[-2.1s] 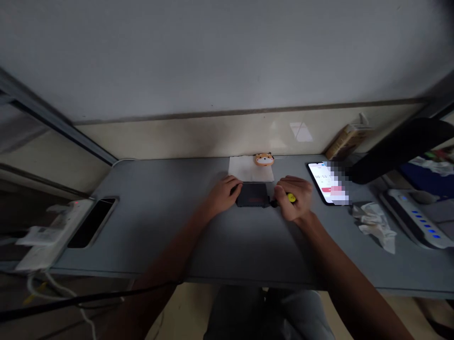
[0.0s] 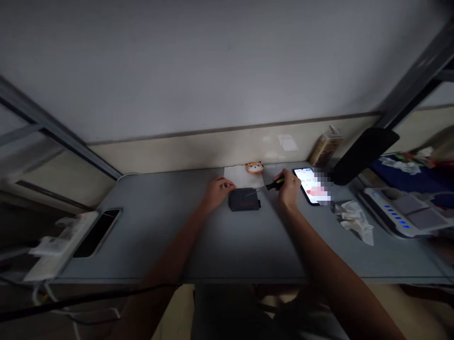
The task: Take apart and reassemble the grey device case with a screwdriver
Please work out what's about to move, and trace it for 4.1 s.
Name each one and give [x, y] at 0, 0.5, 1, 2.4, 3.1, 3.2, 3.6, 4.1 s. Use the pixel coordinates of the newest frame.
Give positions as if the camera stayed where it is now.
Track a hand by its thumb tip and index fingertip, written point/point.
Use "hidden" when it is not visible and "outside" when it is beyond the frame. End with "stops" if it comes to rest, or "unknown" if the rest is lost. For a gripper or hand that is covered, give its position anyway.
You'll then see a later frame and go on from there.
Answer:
dark grey device case: [244, 199] [244, 199] [245, 206] [243, 207] [238, 205] [238, 205] [238, 205] [250, 207]
black and yellow screwdriver: [272, 185] [278, 180] [275, 183] [265, 196] [280, 181] stops
left hand: [236, 184]/[235, 186] [226, 180]/[227, 182] [238, 200]/[246, 191] [249, 202]/[251, 205] [234, 181]/[236, 184] [230, 181]/[231, 184] [221, 176]/[225, 176] [250, 204]/[247, 193]
right hand: [284, 166]/[274, 180] [292, 164]/[282, 175] [286, 165]/[276, 179] [266, 175]/[264, 192] [293, 163]/[283, 176] [293, 163]/[284, 175] [297, 165]/[288, 175] [297, 160]/[285, 174]

